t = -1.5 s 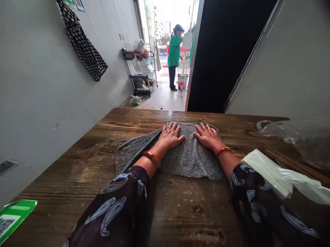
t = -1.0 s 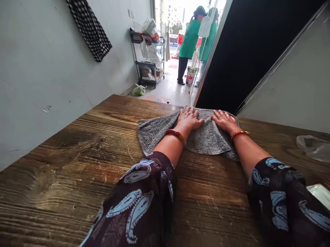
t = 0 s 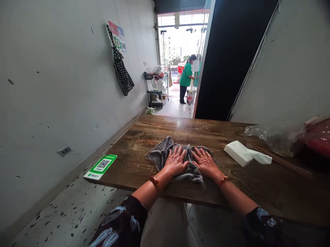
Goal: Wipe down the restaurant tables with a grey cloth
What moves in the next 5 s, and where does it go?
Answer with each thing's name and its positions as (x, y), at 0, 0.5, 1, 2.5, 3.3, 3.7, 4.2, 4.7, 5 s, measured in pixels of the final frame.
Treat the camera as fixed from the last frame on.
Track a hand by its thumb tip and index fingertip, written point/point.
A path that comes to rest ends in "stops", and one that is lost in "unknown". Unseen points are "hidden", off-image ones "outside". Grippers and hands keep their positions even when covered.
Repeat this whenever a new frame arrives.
grey cloth: (186, 163) (166, 179) (167, 142) (176, 169) (203, 170) (202, 170) (198, 171) (225, 183) (200, 184)
white tissue pack: (239, 153) (239, 153) (239, 153) (239, 153) (235, 144) (249, 154) (282, 162) stops
left hand: (189, 162)/(186, 151) (166, 165)/(166, 153) (168, 131)/(167, 127) (184, 157)/(181, 148) (218, 155)/(213, 145) (218, 155)/(213, 145) (218, 155)/(213, 145) (239, 183)/(233, 168) (206, 186)/(206, 168)
right hand: (192, 162)/(192, 152) (168, 168)/(168, 157) (170, 132)/(169, 128) (188, 163)/(186, 154) (238, 153)/(245, 140) (257, 161)/(261, 149) (227, 178)/(228, 161) (255, 187)/(255, 174) (207, 187)/(208, 168)

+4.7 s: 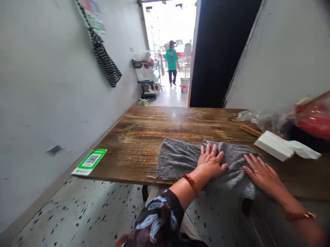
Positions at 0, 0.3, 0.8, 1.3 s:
grey cloth: (217, 168) (192, 171) (130, 165) (137, 162)
left hand: (229, 167)/(224, 153) (197, 173)/(197, 156) (132, 156)/(130, 146) (148, 153)/(146, 145)
right hand: (244, 170)/(244, 157) (199, 173)/(200, 156) (131, 160)/(132, 148) (148, 160)/(147, 148)

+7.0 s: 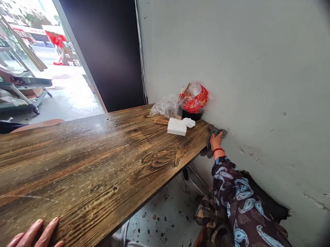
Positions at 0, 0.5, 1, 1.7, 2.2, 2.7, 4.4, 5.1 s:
grey cloth: (214, 139) (179, 174) (166, 193) outside (156, 191) hidden hidden (121, 136)
right hand: (213, 133)/(221, 131) (182, 167)/(186, 162) (161, 201)/(165, 193) unknown

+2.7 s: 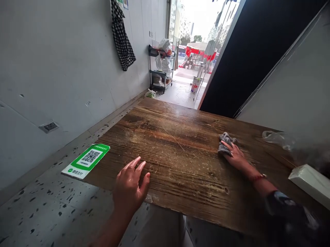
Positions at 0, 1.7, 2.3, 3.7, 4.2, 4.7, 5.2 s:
grey cloth: hidden hidden (237, 138) hidden (217, 116) (186, 107) (150, 103)
left hand: (147, 173)/(147, 162) (155, 170)/(148, 156) (187, 149)/(192, 139) (214, 129)/(216, 119) (216, 125)/(213, 118) (181, 122)/(180, 119) (90, 148)/(91, 154)

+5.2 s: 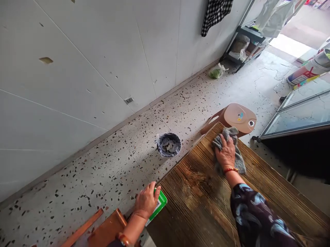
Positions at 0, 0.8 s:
grey cloth: (228, 148) (203, 159)
right hand: (217, 146)/(221, 135) (200, 158)/(196, 147)

